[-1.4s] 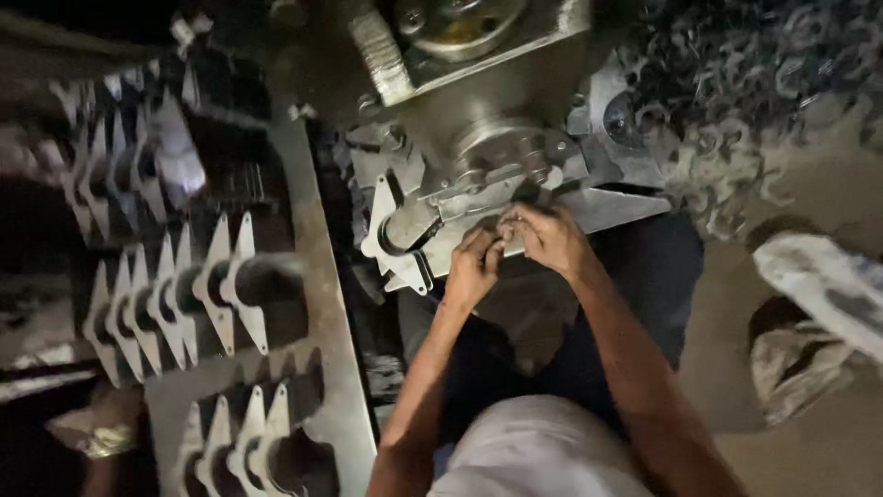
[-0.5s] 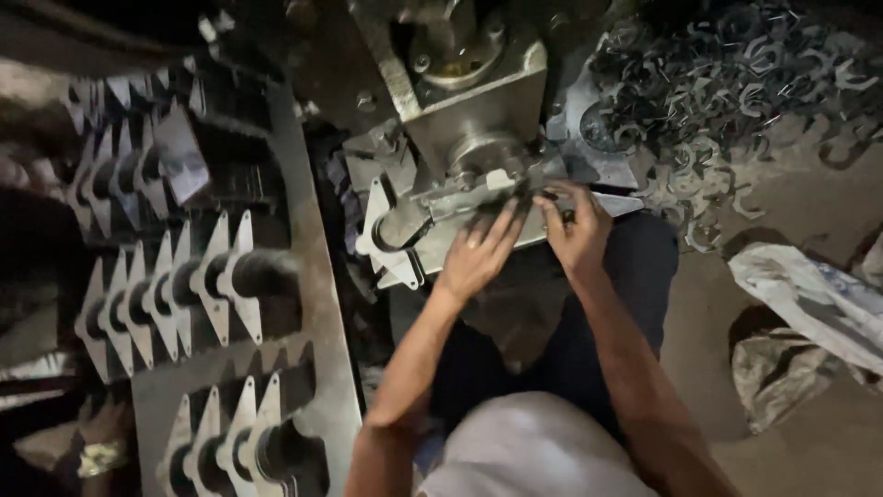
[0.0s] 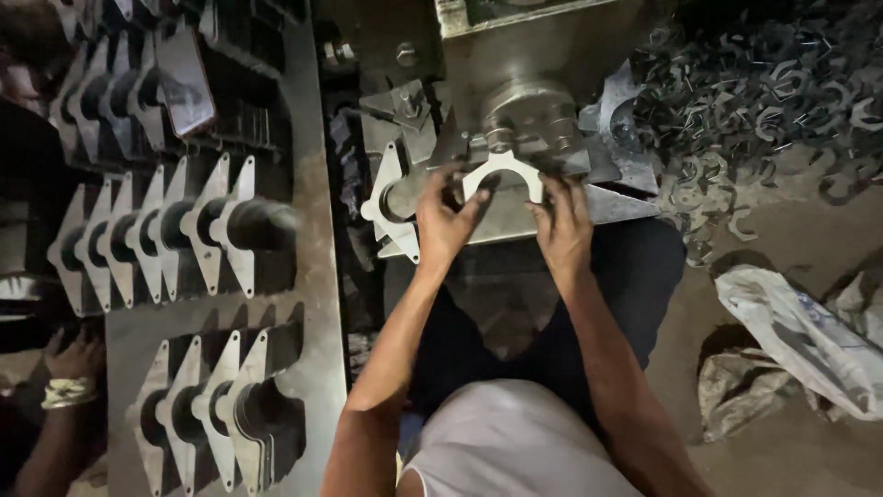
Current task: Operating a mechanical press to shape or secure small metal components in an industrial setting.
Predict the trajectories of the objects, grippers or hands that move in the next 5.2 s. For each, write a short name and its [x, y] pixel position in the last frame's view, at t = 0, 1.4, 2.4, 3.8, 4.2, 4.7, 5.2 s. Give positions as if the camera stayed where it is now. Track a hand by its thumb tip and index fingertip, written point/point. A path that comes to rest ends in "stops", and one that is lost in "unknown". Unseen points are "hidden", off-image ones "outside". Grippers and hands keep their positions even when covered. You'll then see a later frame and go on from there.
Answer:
flat metal bracket plate: [501, 163] [530, 176] hidden hidden hidden hidden hidden
flat metal bracket plate: [379, 206] [373, 211] [453, 193] [489, 176] [540, 193] [529, 191] [521, 180]
left hand: [486, 194]/[466, 168] [358, 207]/[348, 201] [456, 197]/[461, 209] [482, 203]/[488, 196] [490, 221]/[493, 213] [490, 237]/[490, 228] [520, 194]/[535, 161]
right hand: [532, 202]/[546, 175] [526, 185]/[525, 187] [498, 211]/[493, 232] [507, 228]/[494, 230] [522, 213]/[506, 213] [518, 207]/[524, 177] [536, 199]/[554, 174]

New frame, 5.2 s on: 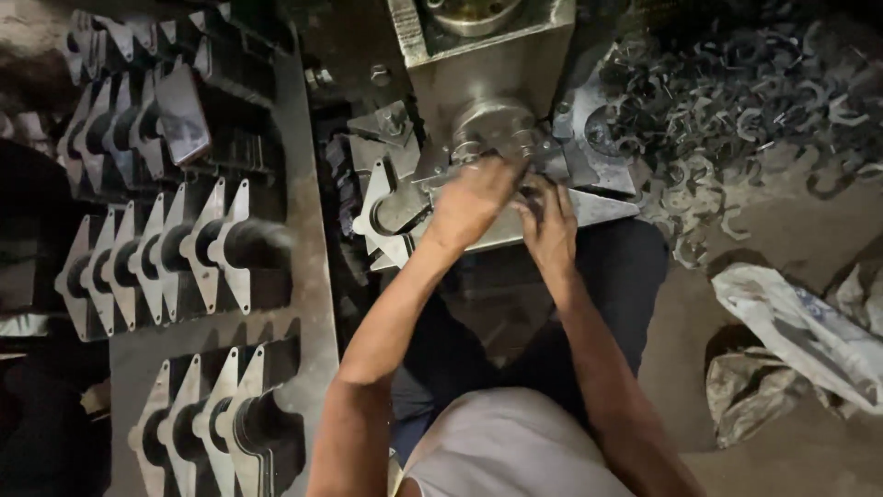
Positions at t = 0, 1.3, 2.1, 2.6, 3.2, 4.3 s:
flat metal bracket plate: [502, 182] [474, 172] hidden hidden hidden hidden
flat metal bracket plate: [370, 222] [370, 222] [394, 219] [456, 202] [480, 225] [515, 199]
left hand: [504, 197]/[515, 165] [452, 205]/[457, 205] [395, 213]/[384, 224] [440, 200]/[447, 218] [456, 242]/[447, 234] [480, 233]/[483, 221]
right hand: [518, 201]/[534, 177] [523, 184]/[527, 172] [576, 212]/[558, 235] [482, 221]/[480, 244] [524, 187]/[466, 228] [513, 223]/[491, 218]

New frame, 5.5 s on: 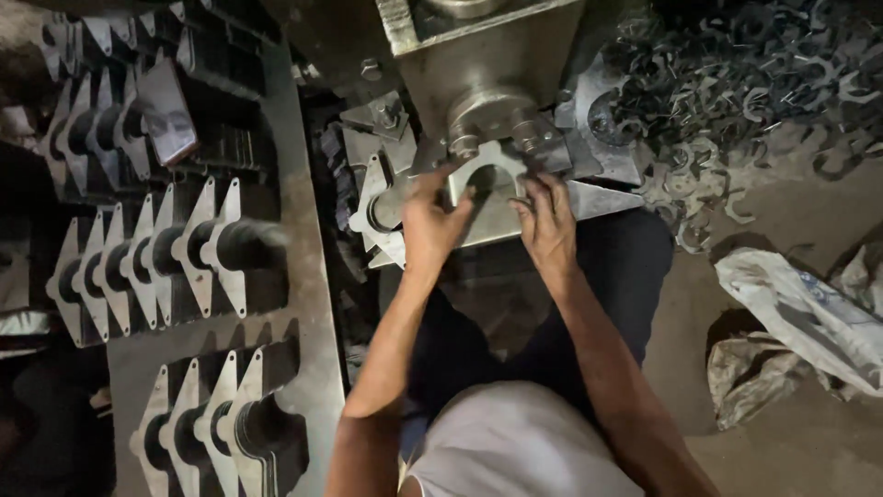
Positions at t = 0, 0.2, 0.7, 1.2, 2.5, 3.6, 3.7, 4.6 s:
flat metal bracket plate: [366, 218] [366, 218] [366, 218] [366, 218] [457, 192] [470, 208] [461, 204] [519, 192]
left hand: [470, 196]/[454, 167] [456, 207]/[444, 195] [466, 200]/[460, 193] [461, 202]/[449, 196] [454, 191]/[455, 210] [457, 192]/[455, 193] [460, 197]/[461, 186] [480, 231]/[479, 220]
right hand: [517, 199]/[524, 179] [523, 195]/[521, 178] [535, 181]/[532, 166] [523, 184]/[536, 182] [493, 211]/[492, 233] [548, 194]/[513, 188] [537, 223]/[509, 226] [500, 215]/[491, 208]

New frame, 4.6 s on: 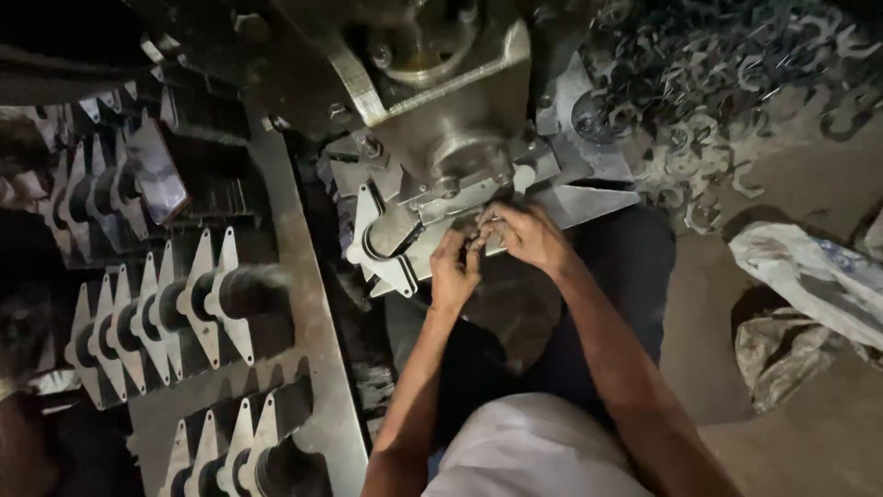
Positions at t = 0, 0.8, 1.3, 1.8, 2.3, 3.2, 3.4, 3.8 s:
flat metal bracket plate: [509, 197] [474, 167] [462, 167] [458, 171] [505, 177] hidden hidden hidden
flat metal bracket plate: [362, 248] [362, 248] [362, 248] [362, 248] [378, 234] [447, 210] [440, 211] [439, 210]
left hand: [477, 240]/[474, 229] [473, 200]/[453, 177] [451, 212]/[445, 213] [449, 210]/[447, 212] [348, 234]/[341, 234] [440, 210]/[451, 230] [440, 231]/[448, 242] [457, 253]/[445, 245]
right hand: [494, 222]/[484, 216] [512, 202]/[525, 174] [527, 182]/[514, 169] [527, 182]/[518, 168] [509, 189]/[513, 172] [481, 225]/[478, 244] [476, 226]/[474, 246] [478, 212]/[472, 231]

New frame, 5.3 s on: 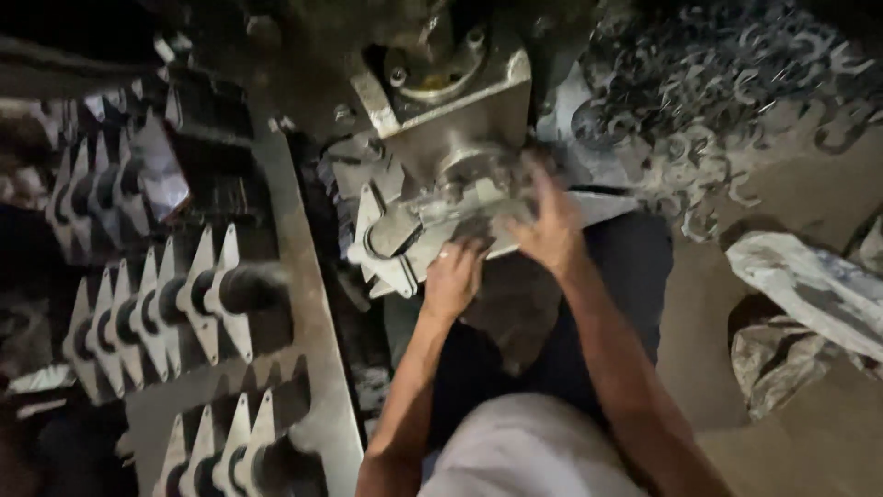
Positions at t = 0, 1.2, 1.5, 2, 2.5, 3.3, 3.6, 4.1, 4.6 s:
flat metal bracket plate: [491, 202] [465, 174] [463, 177] [507, 195] hidden hidden hidden hidden hidden
flat metal bracket plate: [363, 247] [363, 247] [363, 247] [375, 244] [407, 247] [446, 216] [480, 256] [451, 234] [494, 217]
left hand: [480, 251]/[479, 238] [451, 213]/[451, 211] [451, 213]/[447, 209] [377, 254]/[346, 239] [394, 240]/[385, 244] [455, 250]/[450, 255] [469, 267]/[453, 253] [433, 224]/[435, 223] [472, 250]/[474, 239]
right hand: [494, 215]/[528, 171] [521, 187]/[515, 172] [520, 191]/[518, 181] [513, 200]/[514, 202] [577, 220]/[573, 233] [485, 229]/[482, 253] [503, 206]/[473, 243] [514, 211]/[486, 206] [498, 225]/[483, 225]

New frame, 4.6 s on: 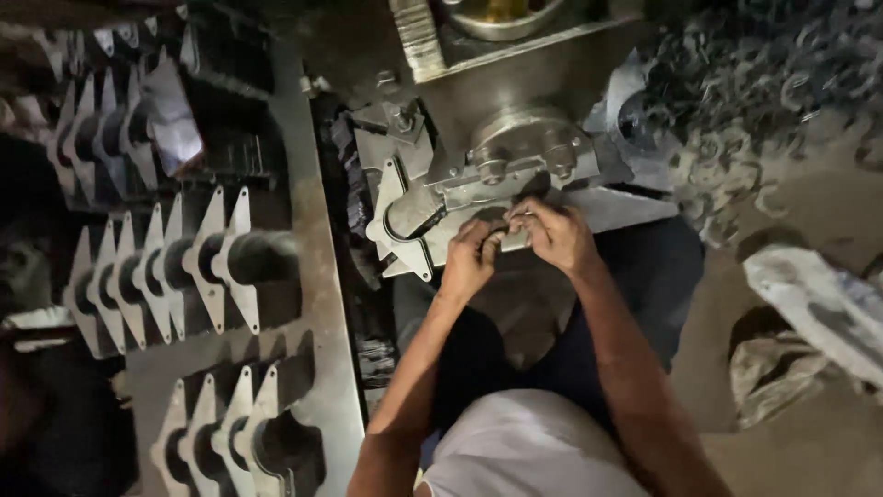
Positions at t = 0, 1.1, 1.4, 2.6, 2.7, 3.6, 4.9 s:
flat metal bracket plate: [527, 202] [530, 173] [504, 160] [540, 174] [539, 174] hidden hidden
flat metal bracket plate: [381, 226] [381, 226] [381, 226] [381, 226] [381, 226] [456, 206] [472, 211]
left hand: [498, 233]/[502, 222] [537, 191]/[549, 161] [495, 209]/[458, 171] [449, 202]/[428, 190] [432, 203]/[409, 192] [466, 202]/[463, 224] [468, 195]/[472, 195]
right hand: [529, 211]/[513, 209] [546, 190]/[562, 170] [541, 200]/[546, 182] [534, 182]/[550, 168] [533, 182]/[550, 166] [503, 224]/[493, 237] [558, 203]/[528, 197]

